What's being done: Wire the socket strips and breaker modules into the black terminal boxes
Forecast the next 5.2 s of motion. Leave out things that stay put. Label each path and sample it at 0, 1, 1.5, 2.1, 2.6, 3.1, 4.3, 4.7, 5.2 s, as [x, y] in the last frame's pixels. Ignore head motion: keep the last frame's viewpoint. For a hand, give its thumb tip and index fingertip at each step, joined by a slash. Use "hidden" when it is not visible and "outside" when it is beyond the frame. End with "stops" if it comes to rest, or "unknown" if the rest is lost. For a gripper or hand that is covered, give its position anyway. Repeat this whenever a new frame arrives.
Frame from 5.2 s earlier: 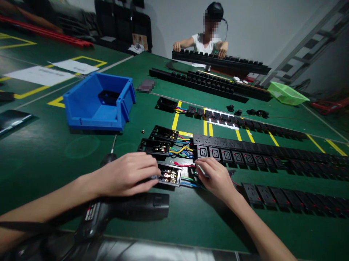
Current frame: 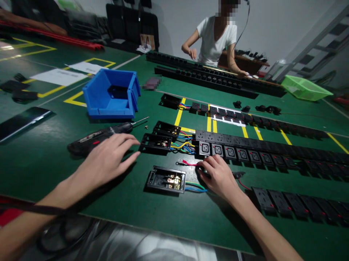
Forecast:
red wire with ring terminal: [188, 164] [189, 168] [192, 168] [193, 173] [192, 174] hidden hidden [189, 169] hidden
left hand: [138, 154]/[138, 144] [166, 186]/[172, 170] [184, 191]/[180, 171] [182, 189]/[180, 168] [183, 189]/[182, 168] [178, 187]/[182, 169] [179, 187]/[182, 167] [179, 187]/[182, 167] [157, 154]/[163, 150]
right hand: [201, 169]/[199, 166] [205, 170]/[201, 168] [205, 169]/[205, 171] [204, 171]/[208, 173] [199, 173]/[200, 173] [187, 174]/[190, 174] [195, 177]/[195, 179] [193, 175]/[193, 177] [190, 175]/[192, 176]

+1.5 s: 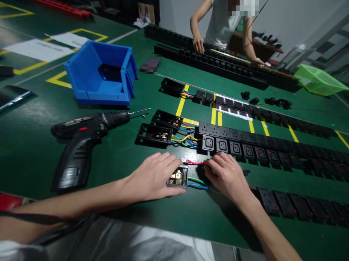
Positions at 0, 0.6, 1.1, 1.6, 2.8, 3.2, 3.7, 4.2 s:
left hand: [184, 190]/[181, 167] [182, 187]/[181, 164] [183, 187]/[182, 164] [179, 185]/[183, 165] [179, 185]/[184, 163] [179, 185]/[184, 164] [156, 149]/[162, 145] [140, 114]/[145, 116]
right hand: [207, 166]/[207, 167] [207, 168]/[211, 170] [200, 169]/[201, 169] [188, 171]/[191, 170] [197, 173]/[197, 175] [194, 171]/[194, 173] stops

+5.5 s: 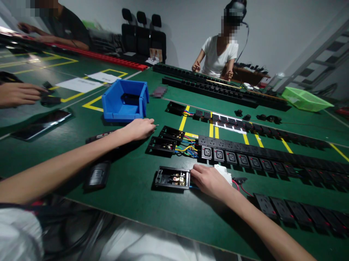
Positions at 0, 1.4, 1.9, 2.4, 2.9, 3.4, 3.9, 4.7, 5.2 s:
left hand: [153, 130]/[151, 131] [179, 168]/[181, 166] [184, 176]/[186, 174] [184, 175]/[186, 173] [184, 175]/[186, 173] [184, 176]/[183, 177] [183, 175]/[183, 177] [184, 176]/[182, 179] [184, 177]/[182, 179]

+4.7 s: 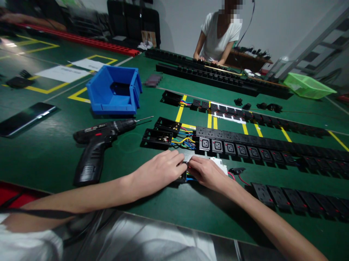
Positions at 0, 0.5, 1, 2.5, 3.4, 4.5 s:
left hand: [180, 169]/[178, 172] [181, 169]/[178, 172] [176, 183]/[182, 169] stops

